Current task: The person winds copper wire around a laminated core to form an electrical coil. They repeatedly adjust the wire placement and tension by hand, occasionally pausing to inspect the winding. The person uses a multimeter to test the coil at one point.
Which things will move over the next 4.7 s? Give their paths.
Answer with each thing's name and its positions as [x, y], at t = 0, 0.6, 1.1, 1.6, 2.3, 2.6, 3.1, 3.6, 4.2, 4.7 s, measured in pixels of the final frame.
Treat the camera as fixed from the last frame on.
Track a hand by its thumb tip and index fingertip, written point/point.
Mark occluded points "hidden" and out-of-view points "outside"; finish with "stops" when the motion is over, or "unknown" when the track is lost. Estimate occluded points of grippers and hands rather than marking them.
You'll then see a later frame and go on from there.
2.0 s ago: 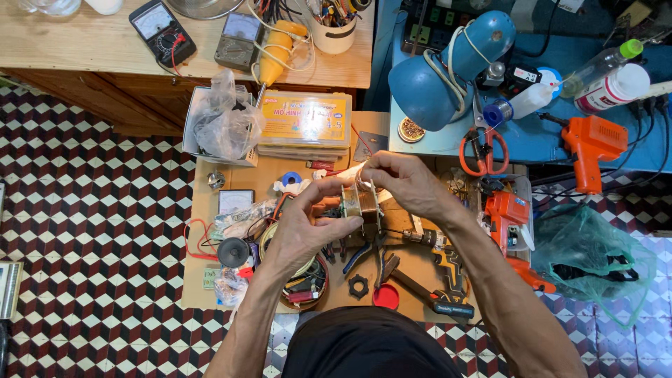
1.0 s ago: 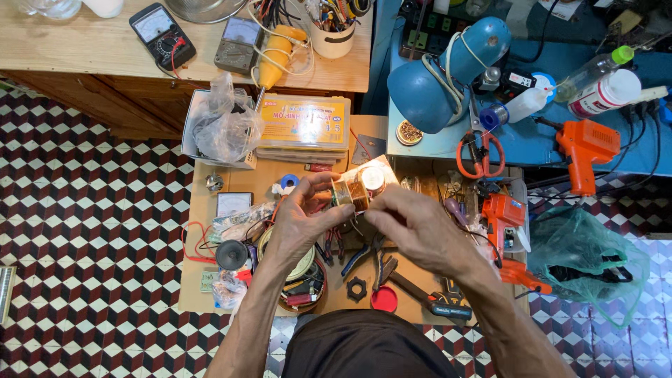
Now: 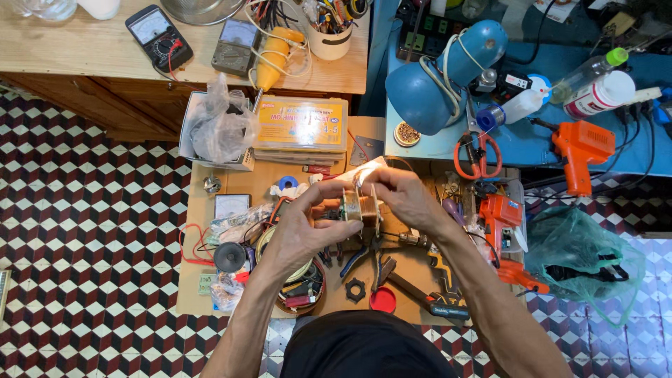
transformer bobbin with copper winding: [361, 208] [353, 201] [359, 200] [356, 201] [356, 203] [358, 203] [359, 202] [357, 203] [360, 210] [337, 182]
thin copper wire strand: [365, 186] [371, 202] [380, 188] [386, 194] [387, 205] [386, 200] [392, 200] [396, 198] [412, 196] [414, 201]
left hand: [354, 226]/[347, 189] [361, 218]/[341, 185] [370, 209]/[364, 188] [364, 208]/[359, 189] [365, 208]/[358, 190] [369, 209]/[362, 190] [369, 208]/[361, 189] [370, 207]/[361, 188] [371, 215]/[364, 196] [346, 197]/[322, 171]
right hand: [367, 187]/[364, 192] [374, 206]/[378, 209] [388, 189]/[383, 187] [391, 201]/[388, 193] [383, 211]/[401, 197] [386, 203]/[395, 200] [386, 209]/[406, 200] [401, 202]/[405, 203] [429, 194]/[425, 199] [425, 210]/[424, 197]

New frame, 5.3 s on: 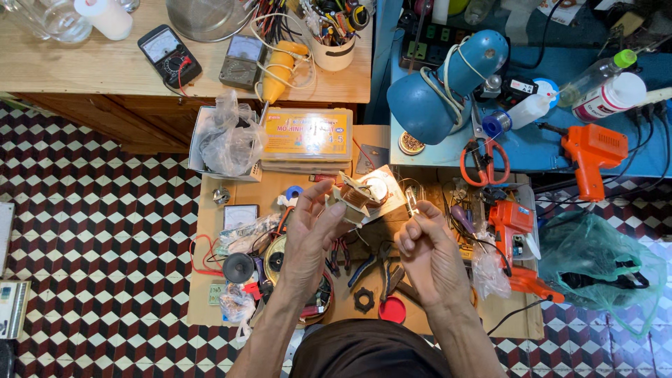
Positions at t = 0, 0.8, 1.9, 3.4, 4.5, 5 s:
transformer bobbin with copper winding: [351, 200] [370, 255] [334, 214] [333, 265] [343, 312] [354, 324]
thin copper wire strand: [413, 211] [371, 191] [400, 217] [361, 269] [383, 273] [395, 284]
left hand: [339, 207]/[331, 182] [370, 277]/[363, 232] [315, 209]/[326, 199] [327, 268]/[323, 249] [340, 319]/[331, 297] [352, 333]/[337, 314]
right hand: [420, 217]/[420, 206] [380, 191]/[373, 183] [407, 225]/[407, 213] [363, 283]/[364, 270] [404, 271]/[390, 264] [412, 279]/[397, 283]

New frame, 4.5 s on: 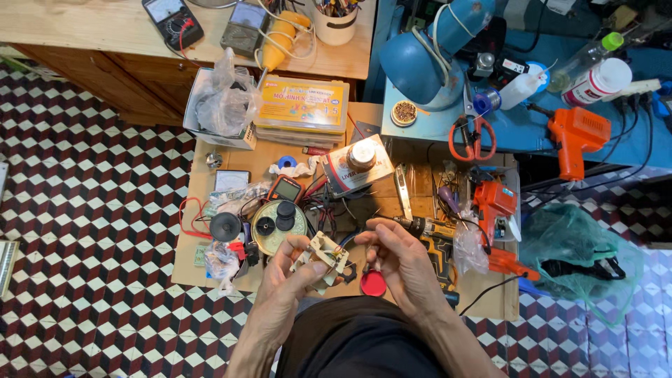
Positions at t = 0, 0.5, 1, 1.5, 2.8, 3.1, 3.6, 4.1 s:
transformer bobbin with copper winding: [322, 260] [333, 276] [329, 313] [317, 297] [351, 187] [370, 202] [379, 224] [370, 202]
thin copper wire strand: [365, 231] [376, 243] [371, 237] [390, 222] [387, 217] [397, 198] [380, 179] [385, 219]
left hand: [319, 265]/[312, 248] [330, 283]/[318, 268] [331, 324]/[317, 302] [318, 306]/[308, 287] [354, 201]/[350, 170] [364, 227]/[360, 184] [373, 252]/[371, 206] [369, 221]/[360, 180]
right hand: [385, 229]/[372, 223] [392, 239]/[379, 243] [379, 235]/[374, 238] [399, 223]/[399, 217] [393, 223]/[391, 222] [396, 203]/[389, 203] [385, 184]/[388, 178] [392, 228]/[397, 224]

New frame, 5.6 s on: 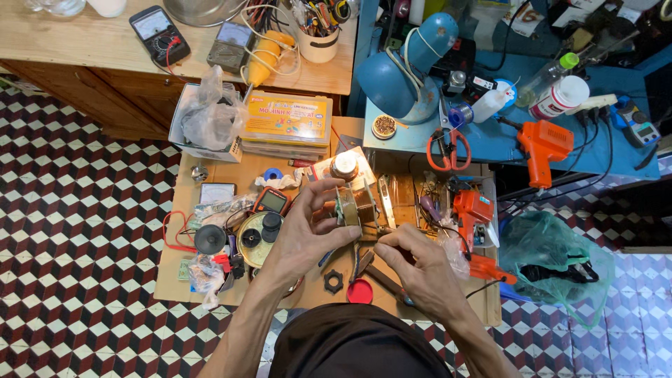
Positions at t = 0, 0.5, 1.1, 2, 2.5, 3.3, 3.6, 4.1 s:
transformer bobbin with copper winding: [357, 207] [360, 241] [353, 231] [354, 237] [343, 220] [337, 208] [335, 213] [335, 221]
thin copper wire strand: [377, 244] [371, 199] [371, 207] [357, 187] [368, 211] [359, 246] [356, 215] [338, 192]
left hand: [357, 233]/[342, 184] [357, 277]/[348, 216] [351, 269]/[337, 205] [352, 268]/[339, 211] [339, 253]/[326, 195] [337, 233]/[318, 183] [329, 231]/[321, 190] [332, 240]/[318, 194]
right hand: [379, 249]/[382, 249] [378, 206]/[381, 204] [373, 217]/[366, 220] [365, 195]/[365, 193] [363, 219]/[360, 219] [364, 252]/[365, 250] [359, 220]/[359, 220] [347, 197]/[347, 192]

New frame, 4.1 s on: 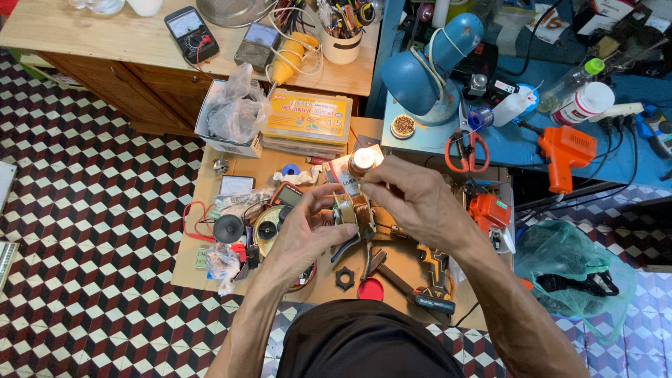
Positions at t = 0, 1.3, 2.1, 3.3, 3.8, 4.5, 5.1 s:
transformer bobbin with copper winding: [355, 215] [356, 208] [366, 222] [371, 233] [363, 217] [375, 223] [359, 208]
thin copper wire strand: [361, 185] [377, 235] [385, 227] [385, 212] [395, 241] [382, 194] [381, 186]
left hand: [353, 233]/[339, 189] [353, 225]/[340, 190] [359, 220]/[374, 220] [383, 245]/[372, 229] [366, 214]/[367, 205] [378, 230]/[378, 216] [353, 195]/[368, 200]
right hand: [369, 190]/[369, 186] [382, 241]/[383, 240] [392, 235]/[389, 237] [391, 218]/[392, 215] [400, 248]/[402, 245] [387, 196]/[385, 199] [385, 189]/[387, 193]

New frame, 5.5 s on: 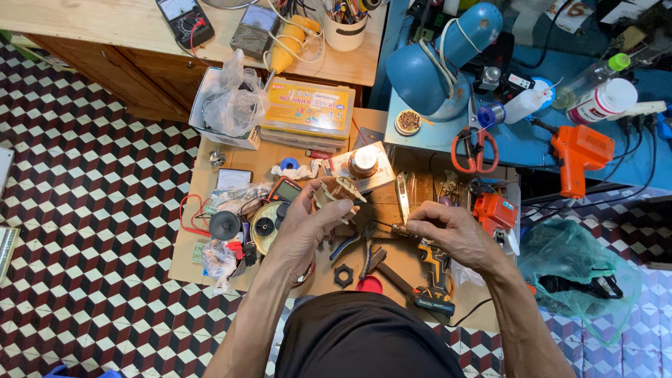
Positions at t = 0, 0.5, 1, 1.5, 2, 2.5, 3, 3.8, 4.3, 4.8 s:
transformer bobbin with copper winding: [338, 198] [343, 201] [358, 234] [318, 189] [310, 188] [332, 250] [245, 267] [284, 311] [301, 327] [299, 375]
thin copper wire strand: [405, 224] [367, 234] [363, 147] [396, 198] [436, 201] [447, 222] [455, 239] [385, 307] [317, 373] [322, 293]
left hand: [347, 204]/[337, 179] [362, 215]/[341, 186] [367, 253]/[359, 217] [320, 195]/[316, 173] [327, 197]/[311, 177] [330, 278]/[342, 221] [236, 269]/[244, 241] [287, 314]/[285, 280] [307, 349]/[297, 295] outside/[291, 335]
right hand: [413, 227]/[410, 231] [375, 242]/[368, 217] [374, 162]/[372, 157] [400, 200]/[399, 205] [446, 198]/[439, 205] [465, 151]/[455, 154] [469, 243]/[456, 242] [456, 350]/[478, 318] outside/[320, 367] [329, 299]/[329, 287]

